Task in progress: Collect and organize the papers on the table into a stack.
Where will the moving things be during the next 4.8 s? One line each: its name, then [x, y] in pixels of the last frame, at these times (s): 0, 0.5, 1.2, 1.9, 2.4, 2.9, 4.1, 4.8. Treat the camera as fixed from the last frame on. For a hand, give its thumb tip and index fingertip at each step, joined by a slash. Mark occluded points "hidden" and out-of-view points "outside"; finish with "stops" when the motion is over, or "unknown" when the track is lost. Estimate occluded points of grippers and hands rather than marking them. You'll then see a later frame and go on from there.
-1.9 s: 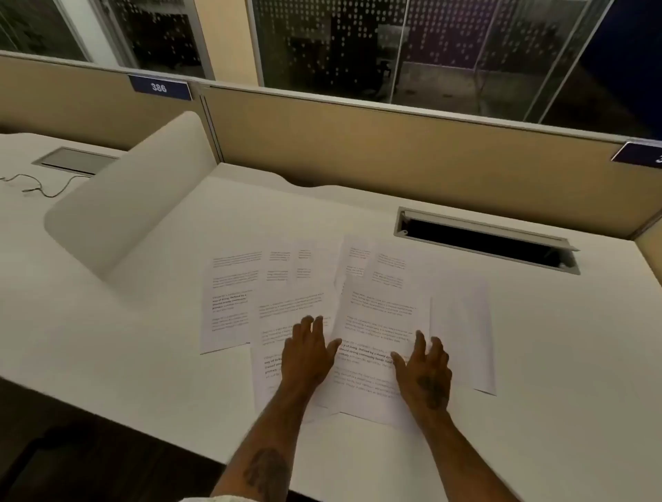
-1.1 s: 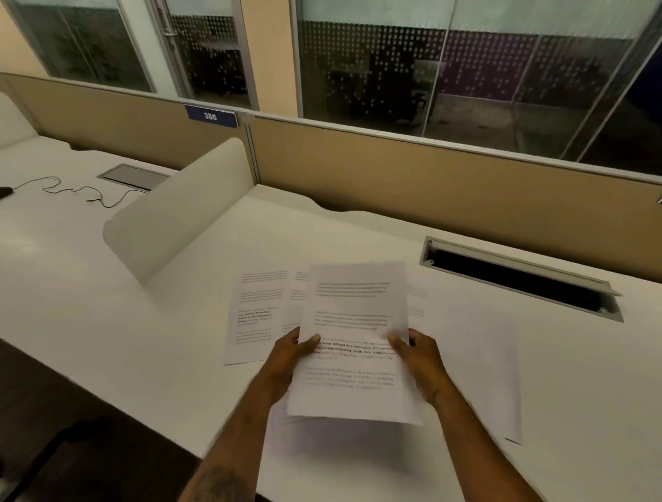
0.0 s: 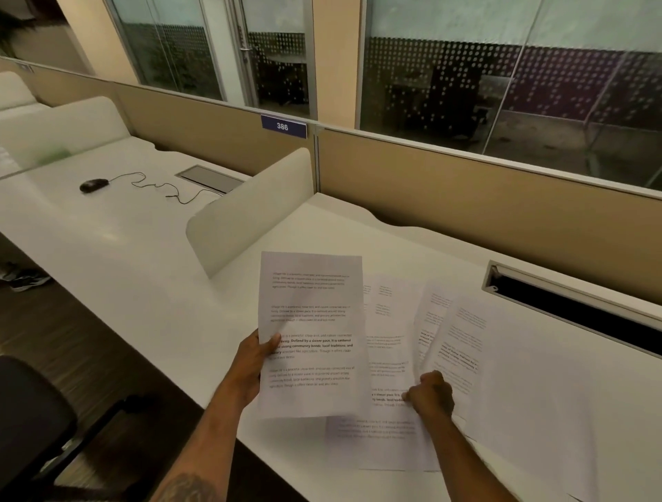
printed paper sheet: [312, 334] [306, 333] [295, 319] hidden hidden hidden hidden hidden
printed paper sheet: [385, 393] [359, 410] [437, 307] [359, 330] [369, 313] [371, 304] [352, 302] [356, 292]
printed paper sheet: [533, 409] [533, 409] [533, 409] [533, 409] [533, 409] [547, 399] [495, 391] [480, 371]
left hand: [282, 337]/[287, 327] [275, 336]/[280, 326] [264, 322]/[269, 313] [309, 302]/[333, 310] [338, 313]/[340, 300] [343, 304]/[347, 294] [325, 301]/[329, 291] [327, 293]/[331, 284]
right hand: [403, 395]/[426, 384] [400, 410]/[414, 403] [485, 315]/[477, 316] [408, 322]/[412, 327] [555, 434]/[585, 455] [588, 417]/[606, 421] [514, 399]/[537, 413] [498, 386]/[524, 391]

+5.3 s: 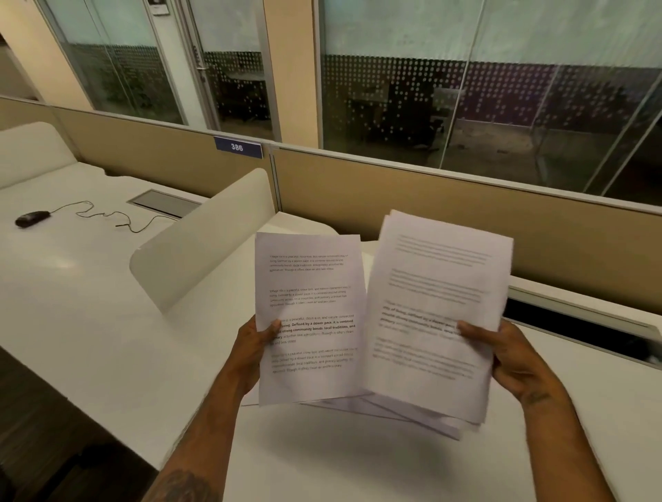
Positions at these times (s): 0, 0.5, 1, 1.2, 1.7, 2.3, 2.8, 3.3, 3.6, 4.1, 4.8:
printed paper sheet: [310, 318] [291, 328] [300, 334] [284, 325] hidden hidden hidden hidden hidden hidden hidden
printed paper sheet: [437, 316] [375, 316] [376, 329] [354, 333] [329, 337] [270, 337] [273, 318] hidden hidden hidden hidden
printed paper sheet: [424, 416] [424, 416] [424, 416] [424, 416] [424, 416] [411, 360] [332, 303] [271, 316] [258, 315] [248, 316] [254, 320]
printed paper sheet: hidden hidden hidden hidden hidden hidden [399, 357] [399, 357] [399, 357] [426, 318] [418, 389]
left hand: [281, 322]/[284, 312] [282, 335]/[284, 321] [296, 339]/[297, 326] [298, 336]/[303, 326] [298, 345]/[296, 333] [235, 349]/[238, 339] [252, 327]/[254, 318] [265, 334]/[264, 323] [248, 336]/[249, 325] [240, 332]/[241, 322] [241, 335]/[241, 325]
right hand: [459, 329]/[451, 312] [395, 322]/[381, 302] [383, 333]/[373, 316] [373, 339]/[372, 324] [362, 324]/[378, 309] [440, 382]/[457, 388] [387, 324]/[390, 321] [328, 325]/[341, 326] [420, 403]/[455, 416] [459, 326]/[468, 330] [427, 383]/[442, 390]

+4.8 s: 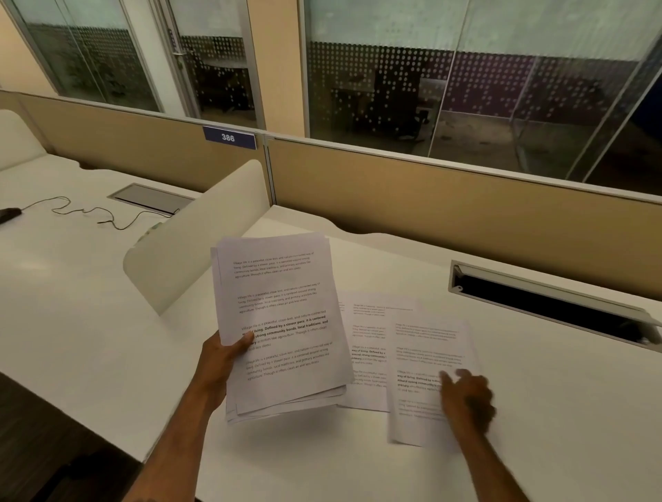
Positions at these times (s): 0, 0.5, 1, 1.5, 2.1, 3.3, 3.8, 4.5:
printed paper sheet: [283, 322] [280, 319] [274, 311] [266, 305] hidden hidden hidden hidden
printed paper sheet: [432, 381] [426, 356] [386, 354] [414, 283] [296, 321] [202, 325] [204, 326] [249, 308]
printed paper sheet: hidden [361, 380] [361, 380] [361, 380] [361, 380] [323, 325] [299, 343] [330, 285]
left hand: [252, 335]/[252, 324] [247, 333]/[247, 323] [243, 328]/[242, 318] [240, 320]/[239, 310] [233, 311]/[251, 313] [163, 345]/[165, 335] [165, 343]/[167, 334] [239, 319]/[239, 310]
right hand: [441, 375]/[454, 381] [445, 368]/[455, 367] [402, 367]/[429, 360] [437, 292]/[440, 277] [327, 309]/[337, 297] [346, 335]/[358, 334] [316, 356]/[339, 347] [366, 295]/[366, 285]

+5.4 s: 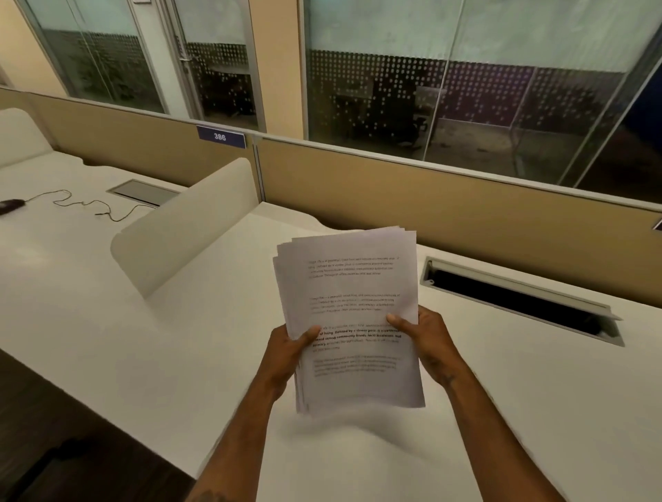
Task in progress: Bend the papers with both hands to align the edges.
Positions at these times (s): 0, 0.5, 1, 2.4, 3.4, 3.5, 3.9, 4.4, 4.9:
printed paper sheet: [354, 321] [367, 339] [367, 337] [387, 305] [380, 355] [381, 353] [376, 285] [399, 299] [385, 336]
left hand: [320, 328]/[320, 322] [338, 325]/[334, 312] [327, 300]/[335, 305] [329, 317]/[323, 302] [326, 361]/[326, 353] [326, 355]/[326, 350] [326, 314]/[321, 306] [335, 297]/[305, 267] [357, 332]/[358, 328]
right hand: [387, 315]/[386, 308] [415, 311]/[403, 310] [408, 299]/[400, 303] [436, 320]/[435, 305] [416, 370]/[415, 353] [417, 365]/[415, 353] [425, 332]/[421, 314] [427, 299]/[421, 294] [406, 337]/[400, 327]

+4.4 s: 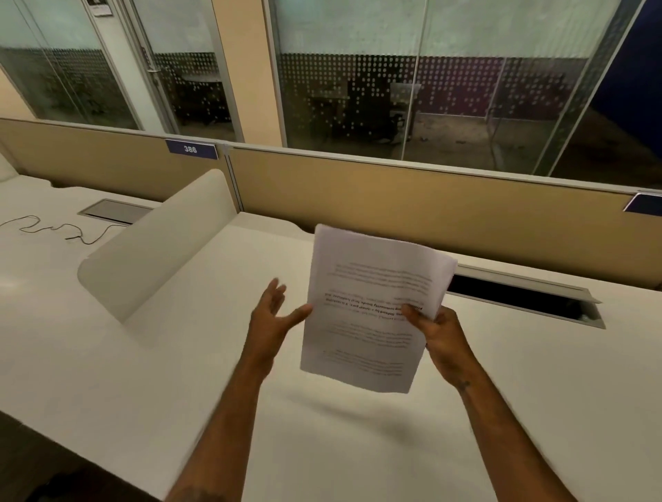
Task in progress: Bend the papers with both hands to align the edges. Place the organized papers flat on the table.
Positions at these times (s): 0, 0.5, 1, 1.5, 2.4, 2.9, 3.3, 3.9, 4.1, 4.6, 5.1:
printed paper sheet: [372, 308] [363, 348] [350, 316] [343, 292] [352, 352] [344, 295] [363, 283] [344, 344] [342, 341] [348, 290] [361, 277]
left hand: [312, 309]/[281, 279] [337, 343]/[339, 338] [328, 324]/[327, 318] [330, 319]/[324, 301] [303, 359]/[304, 349] [294, 319]/[295, 310] [318, 341]/[313, 320] [320, 351]/[320, 339] [325, 379]/[321, 364] [328, 310]/[327, 310] [329, 269]/[327, 283]
right hand: [404, 304]/[398, 299] [387, 343]/[381, 333] [395, 339]/[391, 323] [408, 301]/[405, 289] [397, 357]/[394, 346] [408, 332]/[444, 301] [390, 302]/[386, 288] [371, 353]/[366, 346] [368, 373]/[364, 366] [383, 306]/[377, 307] [387, 288]/[383, 294]

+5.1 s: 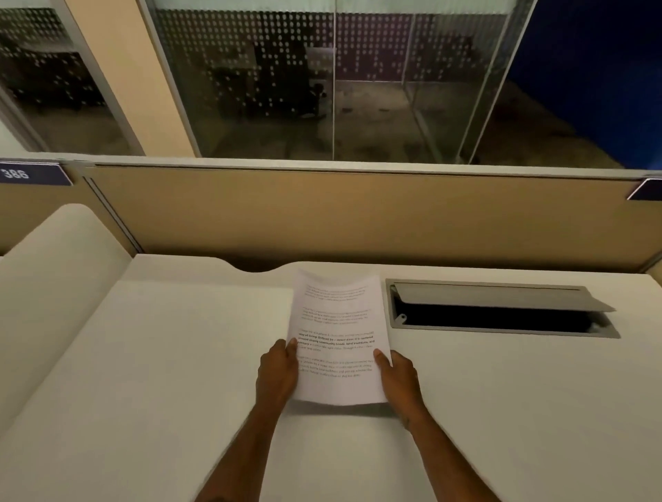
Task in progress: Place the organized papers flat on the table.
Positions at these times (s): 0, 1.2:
printed paper sheet: [338, 340] [335, 324]
left hand: [291, 338]/[292, 358] [286, 335]/[282, 338]
right hand: [378, 350]/[373, 356] [385, 342]/[389, 350]

